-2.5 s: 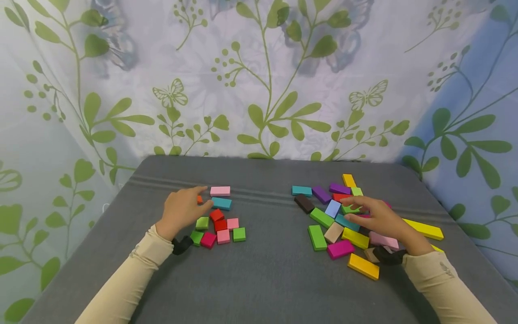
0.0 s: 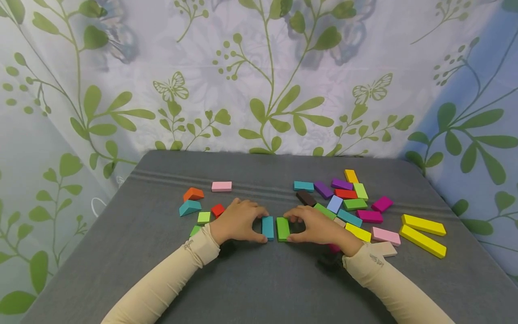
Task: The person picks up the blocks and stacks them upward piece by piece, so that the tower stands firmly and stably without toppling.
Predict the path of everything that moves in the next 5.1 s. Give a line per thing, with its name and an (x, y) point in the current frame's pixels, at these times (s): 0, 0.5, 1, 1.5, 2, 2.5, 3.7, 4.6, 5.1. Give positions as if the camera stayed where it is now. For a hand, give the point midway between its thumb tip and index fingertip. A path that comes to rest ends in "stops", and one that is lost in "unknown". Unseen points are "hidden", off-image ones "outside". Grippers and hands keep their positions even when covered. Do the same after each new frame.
pink rectangular block: (222, 186) (222, 186) (222, 186) (222, 186) (222, 186) (231, 183) (255, 186) (290, 221) (290, 229)
dark brown rectangular block: (306, 198) (306, 198) (306, 198) (306, 198) (306, 198) (304, 197) (301, 196) (308, 220) (305, 231)
left hand: (270, 230) (265, 229) (265, 230) (260, 218) (229, 188) (230, 186) (254, 188) (291, 224) (290, 232)
right hand: (289, 229) (286, 228) (285, 231) (296, 219) (316, 196) (309, 198) (308, 198) (314, 224) (310, 234)

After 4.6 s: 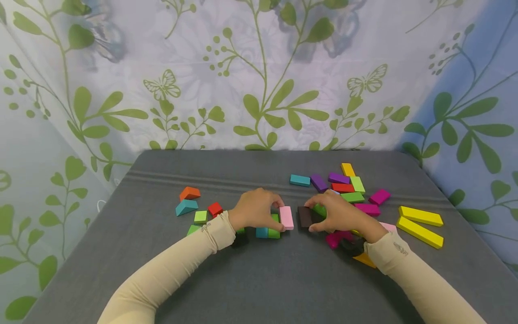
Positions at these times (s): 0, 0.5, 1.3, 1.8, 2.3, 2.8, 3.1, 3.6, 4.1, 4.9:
dark brown rectangular block: (304, 217) (301, 227) stops
teal rectangular block: (300, 180) (300, 180) (300, 180) (300, 180) (299, 180) (295, 183) (284, 191) (270, 205) (267, 209) (268, 209)
left hand: (287, 220) (287, 229) (286, 228) (273, 221) (263, 223) (260, 226) (260, 226) (260, 227) (260, 227) (259, 222)
right hand: (310, 220) (307, 230) (303, 229) (315, 199) (313, 181) (307, 185) (297, 193) (283, 206) (280, 211) (302, 199)

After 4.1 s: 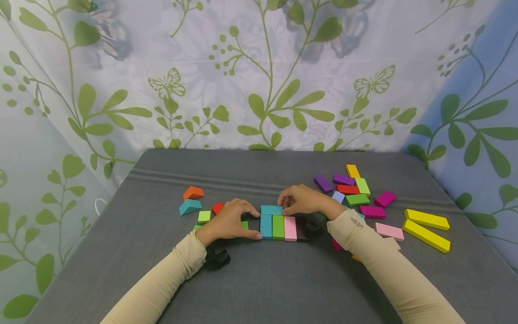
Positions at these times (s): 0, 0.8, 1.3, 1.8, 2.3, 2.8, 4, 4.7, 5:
green rectangular block: (323, 207) (323, 207) (322, 206) (315, 207) (303, 209) (296, 212) stops
orange-yellow rectangular block: (356, 257) (356, 257) (356, 257) (356, 257) (356, 257) (356, 257) (356, 257) (366, 263) (337, 266)
right hand: (284, 212) (307, 200) (329, 209) (322, 210) (312, 208) (307, 213) (348, 232) (374, 268) (345, 270)

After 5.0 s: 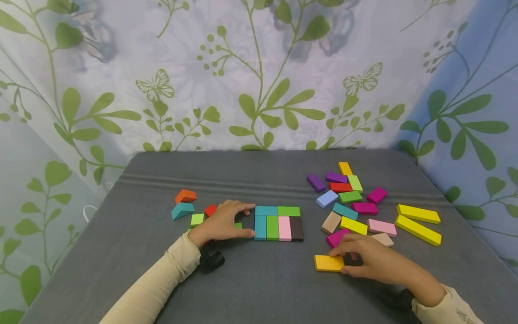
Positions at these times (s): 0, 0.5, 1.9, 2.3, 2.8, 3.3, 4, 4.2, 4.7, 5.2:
orange-yellow rectangular block: (329, 263) (291, 259) (266, 244) stops
magenta rectangular block: (336, 238) (336, 238) (336, 238) (336, 238) (336, 238) (338, 239) (312, 249) (304, 249) (292, 245) (292, 245)
right hand: (338, 267) (303, 261) (280, 250) (301, 244) (348, 237) (352, 237) (328, 251) (319, 251) (308, 249) (321, 232)

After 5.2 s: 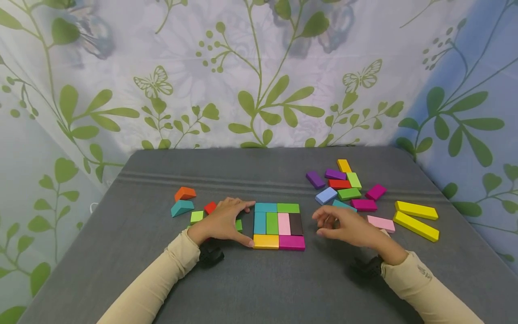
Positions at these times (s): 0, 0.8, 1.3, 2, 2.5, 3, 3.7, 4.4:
tan wooden block: (326, 220) (322, 226) (319, 225) (293, 219) (276, 219) (268, 221) stops
light blue rectangular block: (326, 195) (326, 195) (326, 195) (326, 195) (326, 195) (326, 195) (325, 197) (316, 199)
right hand: (320, 229) (324, 228) (325, 228) (299, 221) (282, 221) (274, 224) (329, 191) (322, 201)

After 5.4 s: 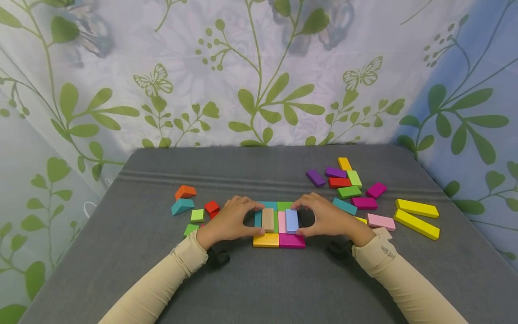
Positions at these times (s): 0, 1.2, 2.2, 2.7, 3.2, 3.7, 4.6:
long yellow block: (417, 224) (417, 224) (396, 212) (357, 207) (326, 205) (298, 207) (278, 212)
right hand: (298, 223) (415, 213) (410, 219) (371, 213) (338, 208) (310, 210) (290, 213)

